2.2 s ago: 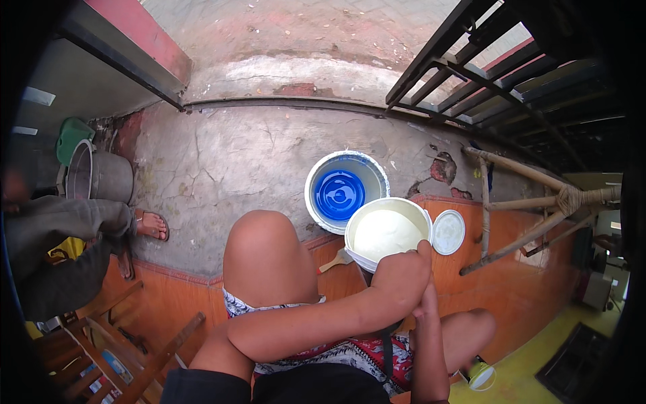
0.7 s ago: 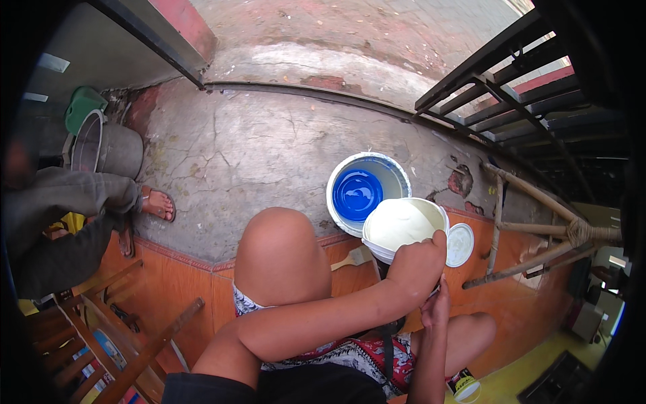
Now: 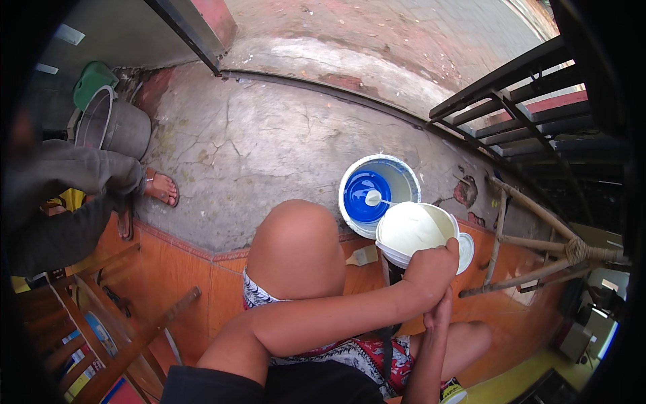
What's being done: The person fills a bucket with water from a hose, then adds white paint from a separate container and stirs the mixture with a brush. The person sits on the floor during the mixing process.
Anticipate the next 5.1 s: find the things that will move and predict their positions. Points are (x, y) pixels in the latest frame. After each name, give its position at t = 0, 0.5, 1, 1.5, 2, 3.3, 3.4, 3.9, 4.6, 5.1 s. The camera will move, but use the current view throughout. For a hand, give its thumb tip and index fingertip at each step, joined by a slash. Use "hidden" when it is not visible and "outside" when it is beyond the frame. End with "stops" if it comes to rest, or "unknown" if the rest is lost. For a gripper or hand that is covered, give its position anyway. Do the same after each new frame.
white paint tub: (415, 235) (417, 237) (416, 238) (418, 240) (417, 247) (420, 259) (418, 260) (419, 260) (414, 260) (411, 257)
left hand: (445, 268)/(443, 254) (446, 270)/(445, 254) (446, 266)/(443, 254) (445, 270)/(445, 258) (447, 281)/(444, 270) (451, 290)/(445, 281) (448, 289)/(446, 280) (448, 292)/(447, 283) (440, 295)/(442, 284) (441, 294)/(444, 281)
right hand: (446, 281)/(436, 273) (451, 281)/(440, 274) (453, 280)/(442, 273) (454, 280)/(442, 272) (453, 280)/(441, 273) (448, 275)/(434, 270) (445, 275)/(432, 270) (449, 275)/(434, 271) (442, 274)/(425, 273) (438, 270)/(420, 270)

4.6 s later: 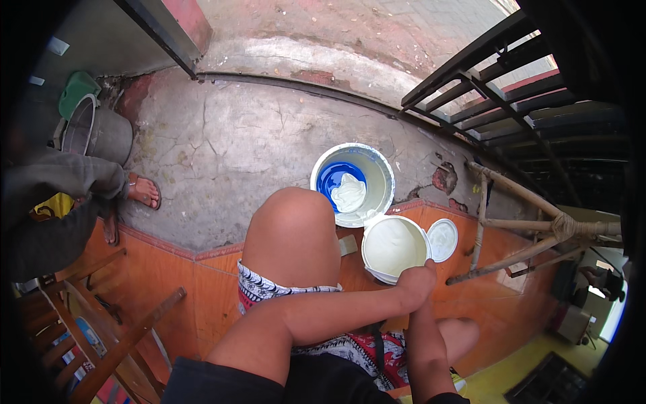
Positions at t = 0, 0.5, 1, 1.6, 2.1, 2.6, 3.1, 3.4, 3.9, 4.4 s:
white paint tub: (395, 248) (392, 246) (399, 245) (403, 235) (411, 243) (413, 237) stops
mixing bucket with blue bottom: (351, 185) (351, 185) (351, 185) (351, 185) (351, 185) (351, 185) (332, 173) (313, 169) stops
paintbrush with red-tipped handle: (346, 245) (346, 245) (346, 245) (346, 245) (346, 245) (344, 251) (345, 243) (377, 200) (378, 216) (367, 254)
left hand: (423, 281)/(424, 270) (424, 280)/(426, 267) (434, 276)/(433, 258) (448, 258)/(444, 242) (445, 253)/(425, 246) (318, 167)/(301, 147) (290, 166)/(288, 157) (270, 168)/(271, 159) (273, 172)/(273, 164) (275, 172)/(274, 162)
right hand: (425, 261)/(408, 261) (420, 257)/(402, 258) (419, 250)/(399, 253) (418, 239)/(397, 244) (321, 261)/(329, 272) (316, 251)/(322, 259) (324, 240)/(326, 245) (365, 195)/(361, 198) (366, 206)/(360, 208) (349, 246)/(346, 249)

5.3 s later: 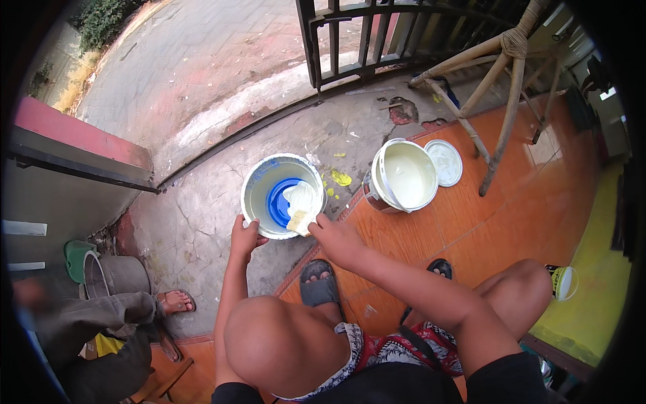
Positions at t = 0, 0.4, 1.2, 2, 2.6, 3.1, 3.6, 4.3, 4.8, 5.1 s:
mixing bucket with blue bottom: (284, 197) (283, 198) (282, 195) (289, 194) (282, 196) (291, 207) (303, 205) stops
paintbrush with red-tipped handle: (305, 224) (326, 235) (338, 214) (321, 232) (383, 213) (418, 170) (401, 135) (275, 215) (281, 219) (283, 214)
round white lid: (445, 164) (445, 164) (445, 164) (445, 164) (445, 164) (445, 164) (445, 164) (445, 164) (435, 167) (430, 161)
left hand: (256, 220)/(252, 216) (255, 221)/(251, 216) (258, 221)/(253, 218) (267, 221)/(261, 219) (268, 227)/(260, 225) (265, 229)/(246, 219) (357, 166)/(351, 190) (270, 223)/(263, 224) (269, 218)/(266, 219) (270, 210)/(269, 204)
right hand: (321, 237)/(316, 228) (341, 248)/(338, 241) (343, 230)/(343, 222) (335, 249)/(336, 238) (410, 220)/(403, 228) (436, 194)/(418, 189) (408, 162)/(391, 153) (457, 138)/(451, 142) (450, 185)/(453, 185) (447, 175)/(449, 176)

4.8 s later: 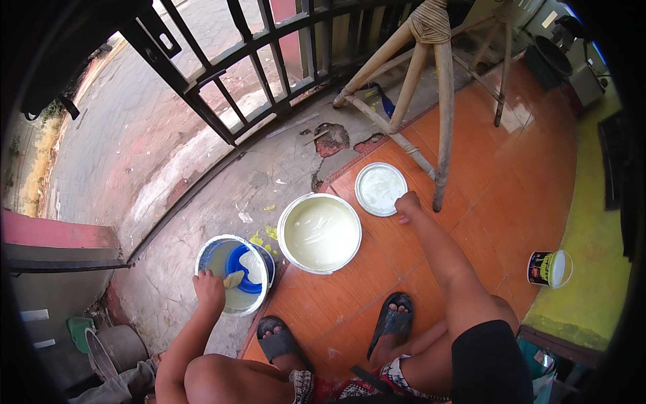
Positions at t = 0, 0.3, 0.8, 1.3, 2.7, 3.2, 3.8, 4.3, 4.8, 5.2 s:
white paint tub: (320, 233) (320, 233) (320, 233) (320, 233) (352, 215) (375, 203) stops
mixing bucket with blue bottom: (234, 275) (234, 275) (234, 275) (234, 275) (234, 275) (234, 275) (239, 272) (239, 270) (241, 269) (243, 265)
round white lid: (381, 189) (373, 184) (373, 172) (344, 205) (353, 211) (384, 197) (380, 202) (379, 205) (384, 198) (381, 200)
left hand: (218, 283)/(217, 284) (214, 279)/(213, 274) (292, 234)/(277, 216) (277, 223)/(274, 219) (323, 201)/(321, 201) (300, 221)/(295, 210) (199, 289)/(214, 287) (201, 284)/(214, 278) (196, 283)/(208, 279) (197, 282)/(215, 279)
right hand: (400, 205)/(405, 203) (394, 196)/(398, 195) (397, 168)/(401, 162) (364, 245)/(362, 229) (372, 202)/(380, 201) (403, 177)/(410, 163) (356, 176)/(359, 161) (348, 175)/(351, 162) (370, 154)/(372, 147) (320, 184)/(322, 178)

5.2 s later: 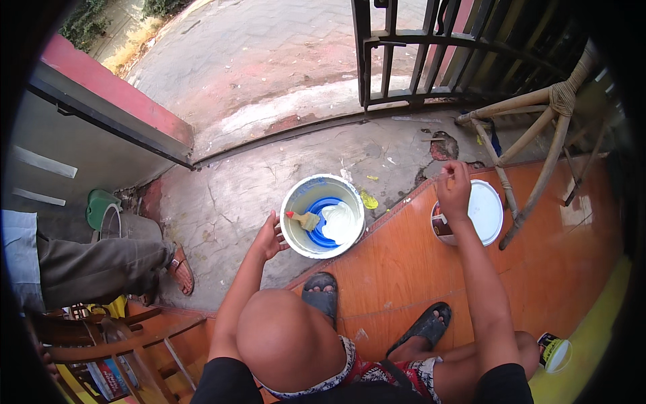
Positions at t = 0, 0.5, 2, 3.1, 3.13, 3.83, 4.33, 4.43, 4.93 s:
right hand: (439, 175)/(442, 171) (361, 197)/(361, 193) unknown

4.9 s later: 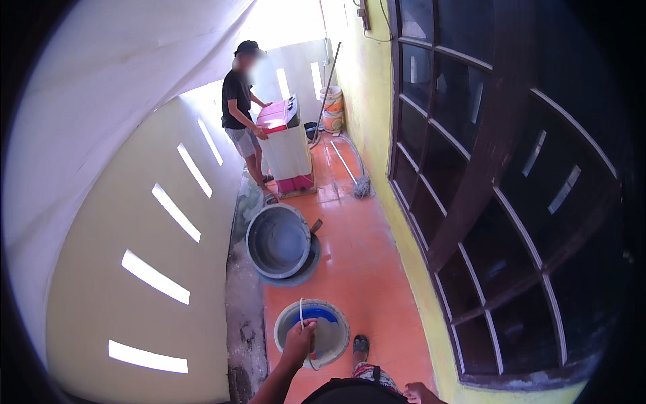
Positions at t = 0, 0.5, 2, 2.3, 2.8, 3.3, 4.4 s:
mixing bucket with blue bottom: (311, 333) (333, 240) (301, 167) (297, 165) (318, 127) (323, 100) (303, 85)
paintbrush with red-tipped handle: hidden hidden hidden hidden (318, 128) (324, 100) (304, 85)
left hand: (312, 324)/(316, 324) (336, 231)/(336, 232) (303, 164)/(304, 167) (299, 162)/(300, 165) (316, 127)/(317, 128) (320, 99)/(321, 101) (300, 84)/(300, 85)
right hand: (406, 385)/(404, 388) (389, 241)/(387, 244) (349, 187)/(350, 191) (361, 194)/(364, 197) (376, 188)/(376, 192) (356, 127)/(355, 130) (324, 62)/(328, 62)

